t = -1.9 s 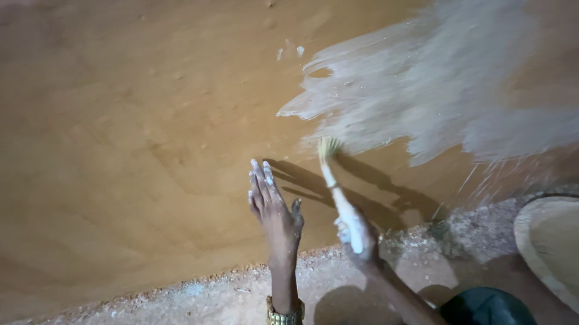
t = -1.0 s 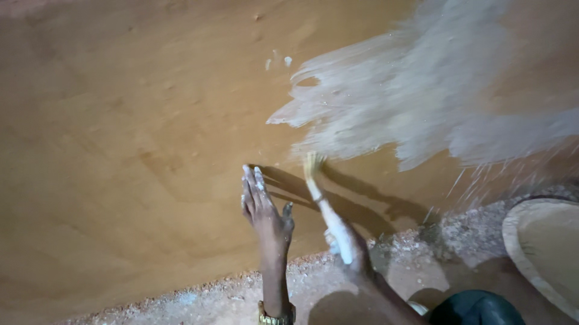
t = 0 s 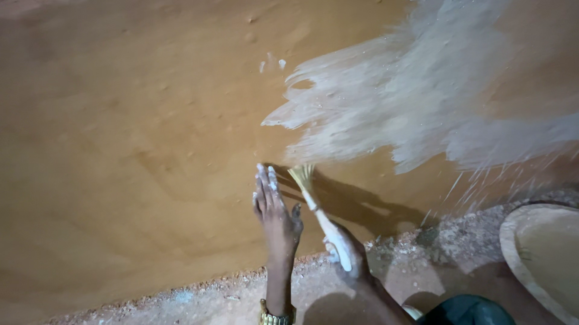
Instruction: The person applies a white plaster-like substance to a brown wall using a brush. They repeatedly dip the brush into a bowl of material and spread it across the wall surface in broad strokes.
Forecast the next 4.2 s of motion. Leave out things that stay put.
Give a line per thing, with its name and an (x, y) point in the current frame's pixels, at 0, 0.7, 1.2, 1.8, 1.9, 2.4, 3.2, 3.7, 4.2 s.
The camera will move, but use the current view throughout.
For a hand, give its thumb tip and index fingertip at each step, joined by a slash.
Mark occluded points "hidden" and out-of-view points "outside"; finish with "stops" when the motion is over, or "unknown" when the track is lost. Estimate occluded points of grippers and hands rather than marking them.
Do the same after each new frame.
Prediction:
white-handled paintbrush: (319, 215) (385, 188) (375, 193) (304, 191) (286, 193) (407, 159) (385, 164) (295, 185) (388, 162)
left hand: (298, 207)/(268, 171) (299, 206)/(270, 170) (299, 208)/(267, 171) (290, 199)/(252, 164) (285, 196)/(240, 160) (284, 194)/(236, 157) (284, 194)/(240, 160) stops
right hand: (336, 245)/(333, 231) (379, 221)/(384, 208) (379, 224)/(378, 211) (324, 221)/(320, 200) (310, 227)/(308, 204) (400, 195)/(408, 174) (388, 201)/(391, 180) (312, 215)/(309, 194) (388, 202)/(393, 175)

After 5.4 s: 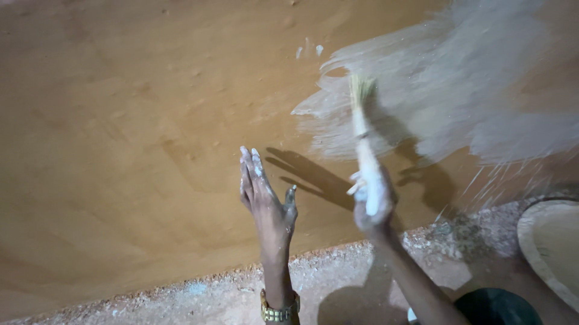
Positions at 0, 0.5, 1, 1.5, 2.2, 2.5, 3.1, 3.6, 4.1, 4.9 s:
white-handled paintbrush: (364, 143) (329, 159) (360, 145) (328, 156) (314, 137) (374, 123) (354, 130) (313, 160) (389, 131) (367, 139)
right hand: (362, 188)/(372, 163) (349, 199)/(339, 179) (356, 187)/(373, 165) (336, 197)/(335, 179) (328, 184)/(340, 159) (358, 171)/(380, 145) (346, 182)/(350, 161) (322, 198)/(326, 174) (377, 179)/(397, 158) (371, 197)/(384, 164)

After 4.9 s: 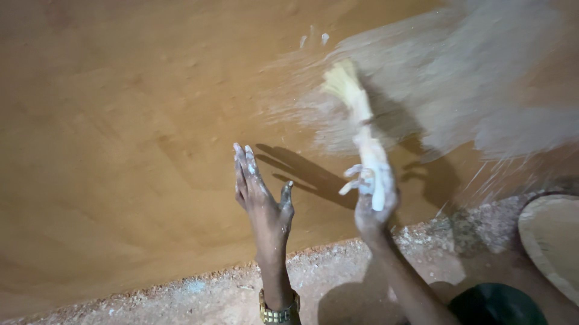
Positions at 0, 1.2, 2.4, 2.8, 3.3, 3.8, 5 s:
white-handled paintbrush: (364, 133) (359, 129) (323, 140) (380, 114) (386, 117) (428, 114) (341, 165)
left hand: (291, 185)/(246, 150) (294, 189)/(253, 151) (297, 184)/(259, 147) (299, 185)/(261, 148) (298, 184)/(260, 147) (298, 187)/(261, 148) (304, 186)/(259, 148)
right hand: (368, 191)/(380, 157) (356, 174)/(375, 159) (341, 187)/(345, 167) (372, 166)/(391, 140) (373, 170)/(384, 150) (400, 167)/(431, 151) (351, 211)/(355, 189)

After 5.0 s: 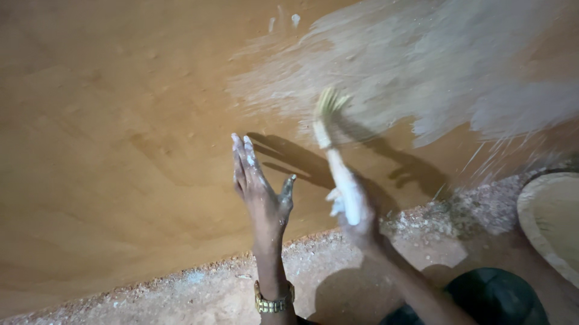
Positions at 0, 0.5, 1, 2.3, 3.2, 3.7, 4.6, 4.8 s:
white-handled paintbrush: (332, 154) (423, 133) (298, 174) (413, 145) (383, 151) (300, 180) (325, 162) (380, 143)
left hand: (294, 178)/(245, 140) (295, 178)/(248, 139) (295, 178)/(246, 140) (295, 179)/(252, 138) (292, 178)/(244, 140) (278, 179)/(230, 145) (285, 181)/(244, 145) (289, 179)/(253, 144)
right hand: (343, 200)/(347, 178) (415, 180)/(419, 158) (325, 208)/(324, 185) (407, 181)/(412, 158) (377, 195)/(390, 166) (323, 215)/(319, 189) (339, 203)/(343, 171) (391, 187)/(396, 160)

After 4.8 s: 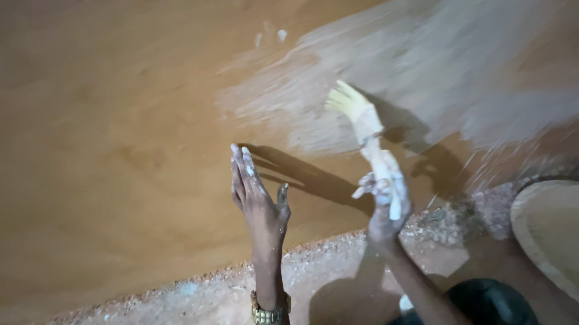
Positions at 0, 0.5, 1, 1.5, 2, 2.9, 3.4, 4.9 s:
white-handled paintbrush: (373, 151) outside outside outside outside outside outside outside
round plaster bowl: (550, 233) (550, 233) (550, 233) outside outside outside outside outside
left hand: (283, 188)/(247, 153) (439, 217)/(431, 174) (561, 218)/(562, 178) (523, 236)/(525, 228) (519, 244)/(530, 240) (509, 245)/(527, 238) (532, 246)/(548, 231) (530, 235)/(538, 218)
right hand: (384, 195)/(389, 167) outside outside outside outside outside outside outside

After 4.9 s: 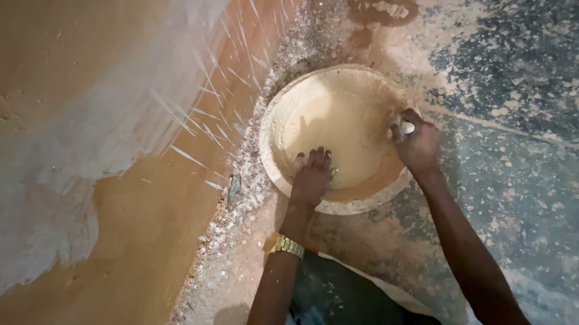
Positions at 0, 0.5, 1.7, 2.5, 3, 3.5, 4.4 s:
white-handled paintbrush: (399, 125) (394, 129) (412, 99) (412, 128) (404, 126) (362, 65) (93, 282)
left hand: (333, 172)/(327, 152) (336, 173)/(329, 153) (336, 173)/(328, 154) (333, 178)/(328, 159) (337, 175)/(330, 155) (203, 235)/(165, 213) outside
right hand: (393, 126)/(401, 121) (391, 122)/(393, 121) (413, 100)/(410, 96) (407, 131)/(409, 114) (402, 135)/(406, 121) (353, 101)/(358, 81) (129, 312)/(106, 297)

